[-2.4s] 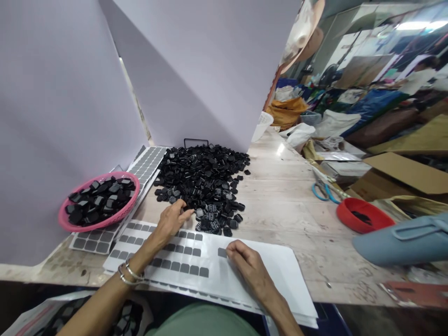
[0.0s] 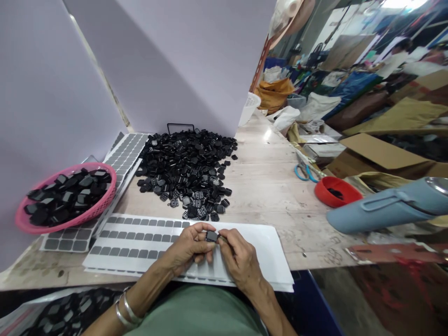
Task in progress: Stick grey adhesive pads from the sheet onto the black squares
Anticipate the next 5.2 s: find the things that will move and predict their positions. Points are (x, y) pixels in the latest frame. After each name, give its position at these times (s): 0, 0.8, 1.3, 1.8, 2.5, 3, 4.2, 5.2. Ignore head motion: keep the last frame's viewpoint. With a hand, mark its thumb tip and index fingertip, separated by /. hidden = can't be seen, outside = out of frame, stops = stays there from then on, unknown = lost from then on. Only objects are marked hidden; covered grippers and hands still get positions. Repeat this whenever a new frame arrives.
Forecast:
black plastic square: hidden hidden hidden hidden hidden hidden (172, 204) (206, 247)
grey adhesive pad: (184, 240) (184, 240) (184, 240) (184, 240) (195, 231) (212, 238) (204, 247) hidden
left hand: (218, 244)/(215, 231) (216, 238)/(213, 233) (181, 226)/(182, 225) unknown
right hand: (224, 240)/(217, 234) (219, 239)/(213, 238) (218, 237)/(215, 240) (195, 241)/(192, 241) (199, 226)/(204, 236) (217, 236)/(221, 246) (210, 243)/(208, 247) (204, 252)/(198, 238)

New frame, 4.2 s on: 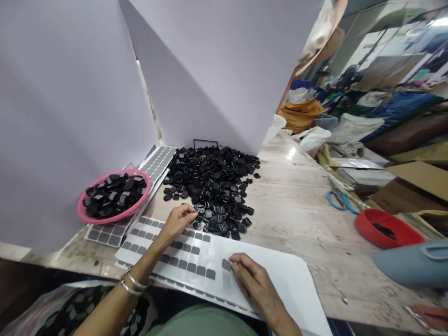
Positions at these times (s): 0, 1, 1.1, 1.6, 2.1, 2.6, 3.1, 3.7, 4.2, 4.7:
black plastic square: (195, 215) (229, 265) (227, 267) (227, 267) (226, 270) (226, 271) (219, 257) (221, 251) stops
grey adhesive pad: (226, 265) hidden hidden hidden hidden hidden hidden hidden (229, 252) (232, 251)
left hand: (198, 213)/(195, 217) (230, 255)/(227, 256) (230, 258)/(227, 257) (231, 263)/(229, 256) (228, 270)/(227, 257) (227, 272)/(228, 260) (223, 254)/(223, 245) (227, 261)/(227, 244) (226, 259)/(226, 243) (230, 260)/(229, 245)
right hand: (233, 261)/(229, 266) (227, 270)/(219, 254) (226, 272)/(218, 258) (228, 274)/(221, 256) (226, 276)/(219, 259) (225, 277)/(218, 259) (227, 271)/(220, 257) (230, 268)/(223, 256) (236, 259)/(229, 250) (241, 253)/(236, 246)

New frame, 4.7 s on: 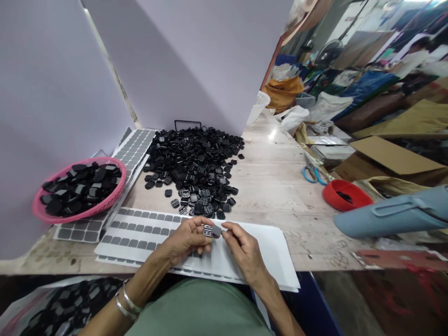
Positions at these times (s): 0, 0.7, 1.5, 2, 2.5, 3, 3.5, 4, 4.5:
left hand: (215, 240)/(214, 225) (216, 246)/(215, 231) (216, 245)/(215, 230) (218, 245)/(216, 231) (217, 248)/(216, 233) stops
right hand: (225, 232)/(221, 225) (223, 238)/(217, 235) (222, 237)/(216, 236) (224, 237)/(217, 236) (223, 238)/(217, 238) (224, 238)/(217, 238) (230, 233)/(224, 232) (223, 240)/(217, 239) (222, 240)/(215, 241)

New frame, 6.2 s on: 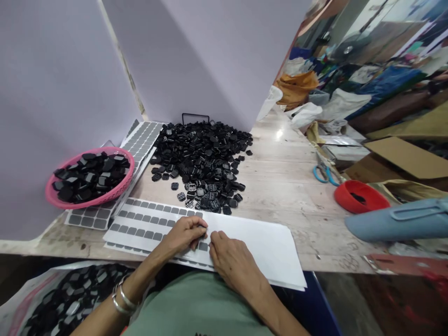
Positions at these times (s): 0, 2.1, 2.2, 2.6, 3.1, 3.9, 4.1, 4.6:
black plastic square: hidden (182, 194) (182, 196) (209, 237) (220, 228) (225, 236) (225, 237) (226, 240)
grey adhesive pad: (203, 246) hidden (213, 251) hidden hidden (226, 234) (226, 235) (227, 238)
left hand: (209, 229)/(207, 228) (182, 200)/(183, 196) (185, 201)/(183, 195) (210, 240)/(210, 230) (227, 240)/(227, 223) (228, 247)/(229, 230) (228, 248)/(229, 231) (229, 253)/(230, 235)

